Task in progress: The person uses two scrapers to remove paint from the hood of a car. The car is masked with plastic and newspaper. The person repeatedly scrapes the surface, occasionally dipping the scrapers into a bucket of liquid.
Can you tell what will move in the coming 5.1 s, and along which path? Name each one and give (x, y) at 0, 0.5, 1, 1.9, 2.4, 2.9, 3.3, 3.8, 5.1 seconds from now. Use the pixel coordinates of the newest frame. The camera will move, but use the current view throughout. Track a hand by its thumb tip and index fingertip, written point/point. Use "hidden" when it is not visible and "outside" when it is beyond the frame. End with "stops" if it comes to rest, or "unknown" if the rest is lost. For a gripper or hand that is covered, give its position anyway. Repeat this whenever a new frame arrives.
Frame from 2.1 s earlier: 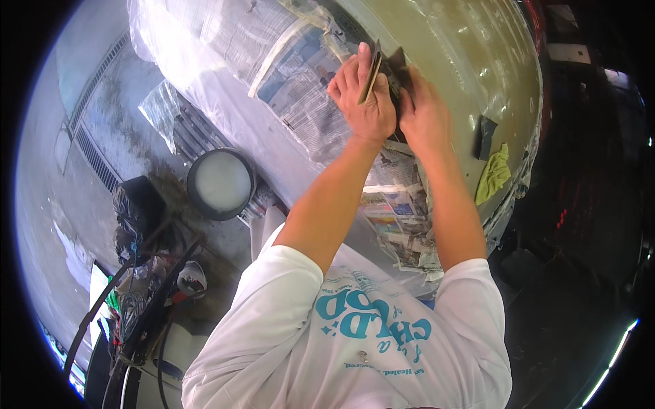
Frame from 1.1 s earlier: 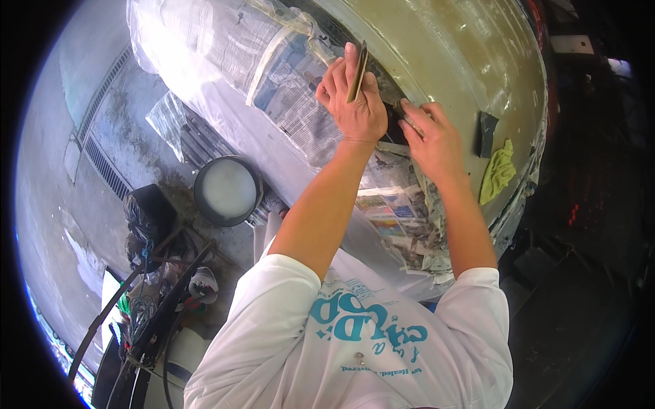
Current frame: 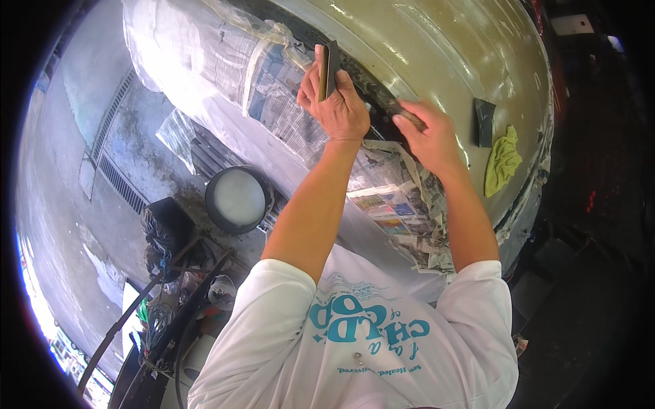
wooden-handled metal scraper: (395, 108) (420, 100) (439, 164) (456, 182) (443, 165) (443, 168) (436, 146) (446, 174) (445, 167)
flat block wrapped in dark sandpaper: (327, 70) (323, 68) (316, 62) (315, 47) (313, 46) (323, 48) (324, 61) stops
left hand: (341, 73)/(318, 49) (339, 70)/(315, 49) (335, 67)/(321, 51) (336, 58)/(320, 49) (340, 57)/(322, 46) (344, 58)/(326, 44) (340, 57)/(325, 42) stops
right hand: (400, 119)/(403, 103) (423, 113)/(424, 102) (443, 175)/(445, 159) (456, 195)/(460, 178) (444, 176)/(450, 158) (442, 181)/(450, 164) (439, 163)/(445, 147) (447, 183)/(453, 167) (448, 176)/(452, 160)

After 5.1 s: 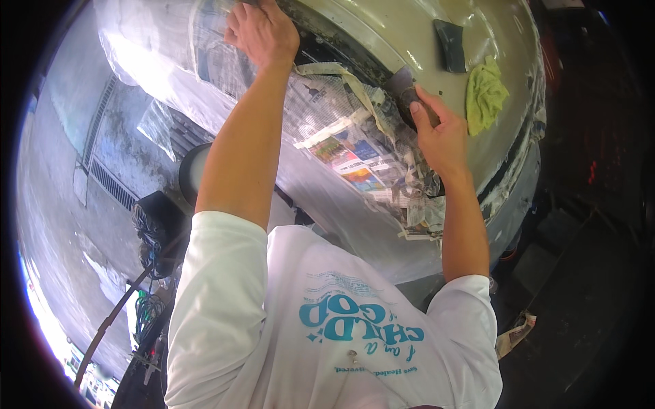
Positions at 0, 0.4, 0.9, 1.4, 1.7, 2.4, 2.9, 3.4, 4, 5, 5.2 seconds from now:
wooden-handled metal scraper: (410, 96) (419, 96) (397, 79) (407, 82) (401, 74) (375, 55) (389, 70) (382, 63) (387, 72) (380, 59) (374, 49)
flat block wrapped in dark sandpaper: (251, 2) (253, 1) (258, 4) outside outside outside stops
right hand: (414, 105)/(418, 89) (418, 106)/(423, 91) (403, 93)/(409, 76) (402, 89)/(407, 74) (400, 89)/(406, 73) (380, 65)/(386, 51) (388, 76)/(393, 59) (385, 75)/(390, 58) (384, 78)/(391, 61) (383, 68)/(390, 52) (378, 63)/(386, 47)

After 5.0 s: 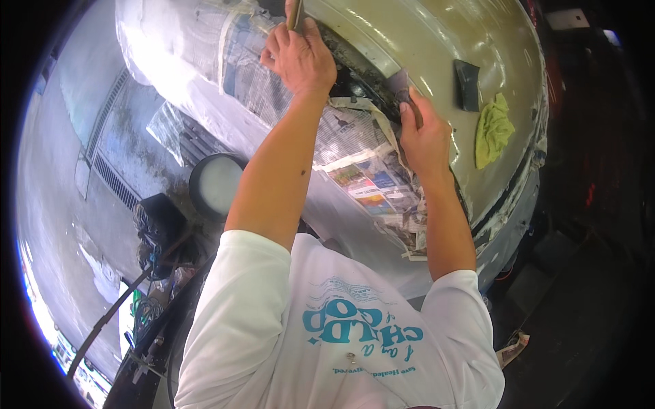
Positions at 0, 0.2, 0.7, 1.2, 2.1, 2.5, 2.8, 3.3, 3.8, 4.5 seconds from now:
wooden-handled metal scraper: (404, 95) (401, 86) (402, 89) (404, 94) (404, 93) (389, 79) (401, 98) stops
flat block wrapped in dark sandpaper: (296, 13) (299, 13) (302, 7) (298, 12) (302, 10) (300, 9) (297, 11) (297, 12) (291, 21) (282, 29)
left hand: (313, 21)/(303, 17) (314, 21)/(303, 17) (315, 21)/(297, 6) (313, 23)/(291, 2) (315, 22)/(306, 17) (313, 19)/(303, 16) (312, 21)/(301, 16) (312, 22)/(299, 18) (308, 27)/(296, 20) (303, 28)/(287, 20)
right hand: (407, 104)/(414, 89) (403, 100)/(411, 84) (408, 100)/(414, 86) (406, 104)/(413, 87) (406, 101)/(411, 87) (394, 90)/(402, 76) (405, 108)/(410, 95) (404, 109)/(409, 96) (399, 106)/(405, 92) (398, 107)/(403, 91)

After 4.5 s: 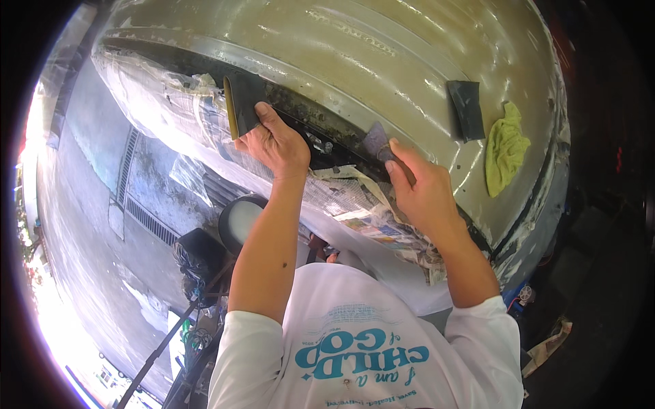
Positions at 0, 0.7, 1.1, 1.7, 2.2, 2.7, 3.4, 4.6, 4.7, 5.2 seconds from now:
wooden-handled metal scraper: (385, 152) (370, 137) (380, 145) (382, 146) (381, 146) (385, 140) (382, 135) (456, 187) (446, 194) (426, 179)
flat block wrapped in dark sandpaper: (245, 103) (239, 100) (242, 98) (249, 95) (249, 87) (258, 84) (258, 80) (248, 83) (250, 82) (240, 78)
left hand: (262, 100)/(249, 86) (257, 103)/(243, 92) (260, 96)/(251, 87) (265, 96)/(258, 83) (267, 92)/(258, 82) (272, 93)/(253, 77) (274, 91)/(262, 80) (266, 91)/(255, 80) (266, 91)/(252, 79) (260, 90)/(250, 77)
right hand: (385, 159)/(389, 138) (374, 154)/(379, 133) (383, 156)/(387, 135) (383, 159)/(390, 140) (380, 153)/(387, 134) (385, 153)/(393, 133) (388, 151)/(397, 129) (454, 198)/(463, 180) (446, 203)/(457, 184) (424, 190)/(433, 173)

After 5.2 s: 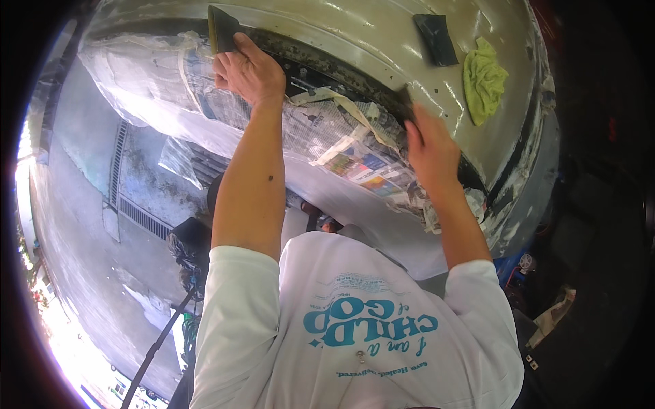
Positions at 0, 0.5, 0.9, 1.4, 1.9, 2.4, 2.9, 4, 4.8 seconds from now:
wooden-handled metal scraper: (407, 109) (390, 87) (408, 105) (377, 72) (374, 71) (432, 119) (458, 154) (462, 151) (456, 151)
flat block wrapped in dark sandpaper: (224, 29) (230, 33) (236, 35) (236, 31) (235, 27) (234, 23) (220, 27) (210, 28) (212, 30)
left hand: (242, 34)/(233, 30) (245, 28)/(240, 26) (246, 30)/(241, 25) (249, 28)/(244, 25) (251, 27)/(248, 25) (251, 28)/(243, 30) (239, 29)/(229, 30) (228, 31)/(218, 35) (232, 30)/(220, 33)
right hand: (407, 122)/(413, 102) (396, 106)/(401, 84) (407, 114)/(410, 92) (383, 91)/(385, 70) (379, 92)/(380, 69) (433, 128)/(444, 108) (455, 164)/(465, 153) (457, 167)/(465, 153) (453, 163)/(461, 150)

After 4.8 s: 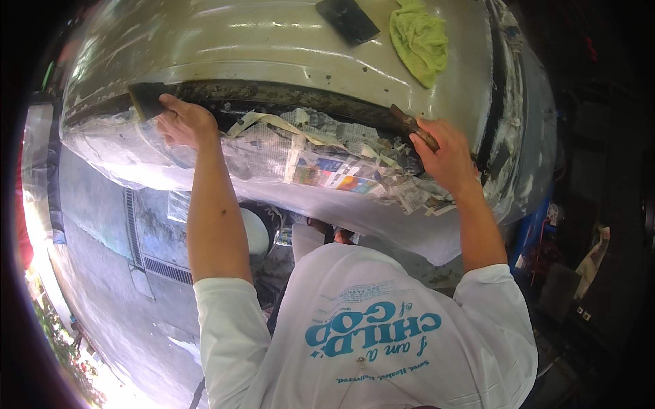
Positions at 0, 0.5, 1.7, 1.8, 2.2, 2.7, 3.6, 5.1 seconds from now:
wooden-handled metal scraper: (412, 125) (414, 121) (388, 124) (390, 115) (395, 119) (449, 106) (435, 139) (438, 141)
right hand: (414, 138)/(418, 121) (415, 134)/(420, 118) (390, 135)/(394, 117) (392, 130)/(397, 112) (395, 133)/(397, 116) (446, 121)/(449, 107) (439, 148)/(440, 132) (437, 151)/(440, 135)

